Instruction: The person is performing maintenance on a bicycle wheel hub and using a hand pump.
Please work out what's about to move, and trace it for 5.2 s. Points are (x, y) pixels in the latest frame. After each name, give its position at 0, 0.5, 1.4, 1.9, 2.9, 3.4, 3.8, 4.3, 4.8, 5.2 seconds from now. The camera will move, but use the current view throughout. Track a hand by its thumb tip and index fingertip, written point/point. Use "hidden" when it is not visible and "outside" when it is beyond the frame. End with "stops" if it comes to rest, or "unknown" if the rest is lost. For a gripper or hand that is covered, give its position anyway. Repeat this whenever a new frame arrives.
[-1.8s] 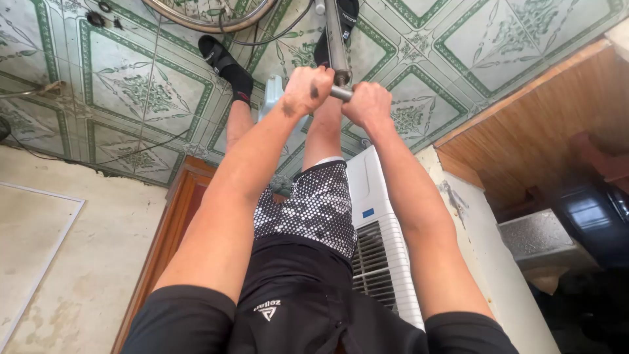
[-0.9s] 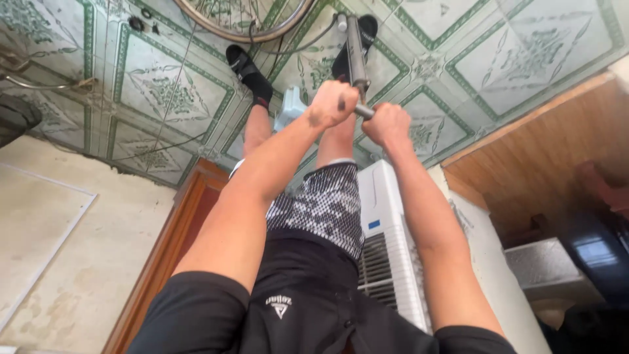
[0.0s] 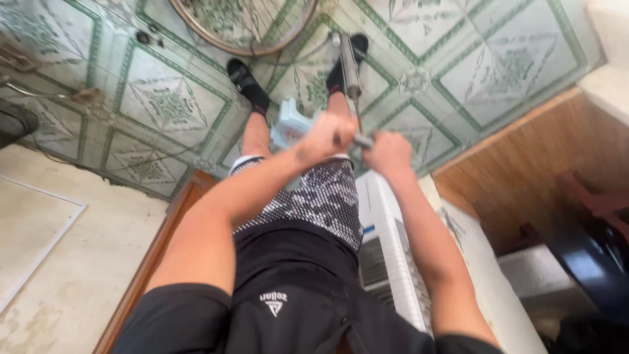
grey metal floor pump with hose: (351, 79) (342, 56) (349, 39) (352, 57) (358, 64) (362, 75) (363, 63) (352, 42) (387, 39) (387, 39)
left hand: (350, 138)/(347, 136) (334, 80)/(332, 80) (345, 76)/(337, 82) (357, 136)/(351, 137) (352, 107)/(347, 110) (366, 122)/(363, 119) (359, 100)/(357, 97) (346, 94)/(354, 56) (185, 7)/(176, 3) (177, 19)/(176, 10)
right hand: (368, 149)/(373, 145) (354, 99)/(355, 96) (363, 94)/(365, 88) (378, 149)/(383, 146) (374, 123)/(377, 120) (378, 140)/(379, 138) (377, 111)/(378, 109) (370, 94)/(385, 77) (281, 54)/(284, 53) outside

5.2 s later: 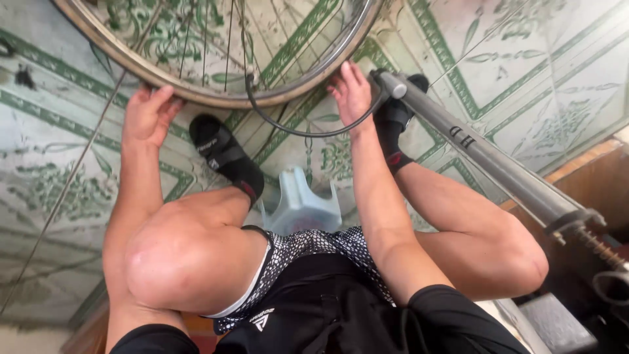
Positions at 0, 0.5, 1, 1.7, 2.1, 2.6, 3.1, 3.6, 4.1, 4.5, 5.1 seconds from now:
spoked bicycle wheel: (218, 29) (224, 7) (246, 33) outside stops
left hand: (169, 89)/(164, 75) (171, 81)/(162, 68) (173, 72)/(164, 60) (215, 77)/(190, 58) (250, 84)/(239, 68) (237, 71)/(238, 59) (244, 64)/(238, 62) (241, 66)/(235, 58) (245, 68)/(236, 55) (257, 76)/(235, 53) (256, 78)/(240, 58)
right hand: (347, 65)/(341, 58) (345, 59)/(334, 56) (347, 57)/(336, 59) (282, 94)/(272, 74) (248, 64)/(260, 44) (233, 61)/(247, 54) (231, 60)/(250, 59) (231, 57)/(250, 58) (242, 61)/(264, 66) (241, 40)/(246, 46) (293, 138)/(305, 134)

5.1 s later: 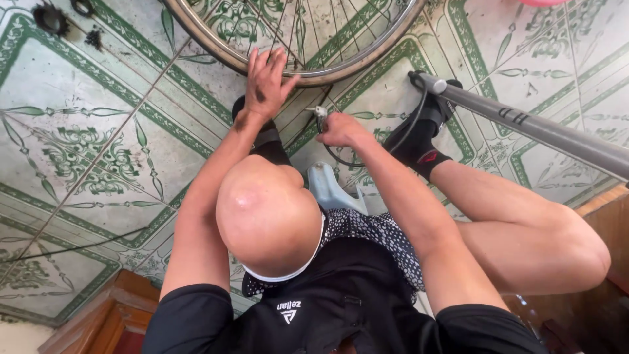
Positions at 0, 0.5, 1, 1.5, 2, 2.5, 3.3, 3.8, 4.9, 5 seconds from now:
grey metal floor pump with hose: (526, 123) (526, 123) (526, 123) (526, 123) (526, 123) (526, 123) (605, 159) outside hidden hidden
left hand: (295, 75)/(283, 53) (296, 90)/(290, 56) (298, 89)/(294, 59) (300, 89)/(295, 56) (302, 89)/(295, 56) (303, 85)/(295, 59) outside (315, 101)/(303, 34) (438, 78)/(435, 18) (442, 78)/(439, 17)
right hand: (319, 140)/(331, 137) (302, 58)/(307, 47) (304, 59)/(313, 48) (304, 56)/(312, 46) (306, 61)/(312, 44) (316, 69)/(326, 40) (498, 134)/(526, 118) (577, 122)/(586, 127) unknown

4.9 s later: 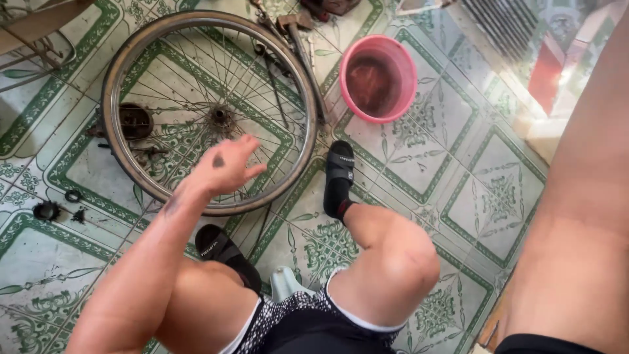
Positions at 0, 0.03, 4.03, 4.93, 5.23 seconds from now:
left hand: (262, 167)/(256, 141) (264, 167)/(258, 140) (198, 123)/(169, 108) (205, 111)/(189, 90) (201, 117)/(193, 97)

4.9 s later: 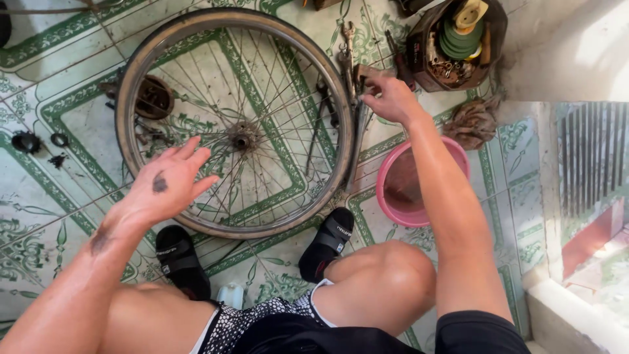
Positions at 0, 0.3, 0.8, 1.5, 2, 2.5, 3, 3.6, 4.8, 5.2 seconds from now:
spoked bicycle wheel: (236, 128) (236, 128) (236, 128) (236, 128) (236, 128) (243, 123) (246, 127) (253, 157) (252, 150) (247, 150)
left hand: (212, 181)/(204, 153) (206, 177)/(205, 152) (223, 188)/(225, 157) (107, 183)/(90, 151) (125, 147)/(102, 127) (163, 150)/(144, 147) (168, 159)/(155, 146) (172, 161)/(169, 157) (191, 194)/(182, 184) (187, 195)/(177, 187)
right hand: (363, 99)/(366, 84) (353, 112)/(357, 101) (367, 153)/(372, 141) (317, 202)/(334, 205) (304, 193)/(301, 200) (298, 188)/(304, 193) (301, 189)/(303, 195) (331, 195)/(326, 194) (310, 201)/(318, 204) (303, 202)/(305, 208)

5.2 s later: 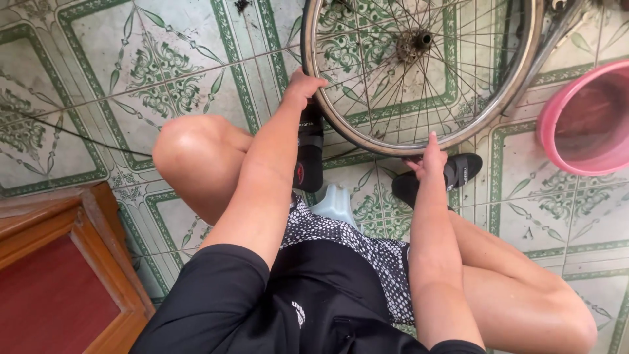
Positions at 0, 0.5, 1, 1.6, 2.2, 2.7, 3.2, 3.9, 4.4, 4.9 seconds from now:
spoked bicycle wheel: (418, 47) (418, 47) (428, 52) (423, 25) (407, 15) (388, 7) (373, 28) (389, 4) stops
left hand: (326, 80)/(316, 70) (326, 66)/(317, 56) outside (281, 33)/(263, 15) (302, 22)/outside (286, 32)/(267, 2) (264, 67)/(248, 51) (246, 44)/(225, 32) unknown
right hand: (434, 130)/(426, 139) (412, 145)/(410, 155) (398, 145)/(401, 157) (482, 102)/(509, 119) (472, 79)/(472, 86) (447, 86)/(482, 99) (400, 117)/(421, 110) (367, 113)/(377, 98) (362, 99)/(370, 91) (360, 102)/(368, 96)

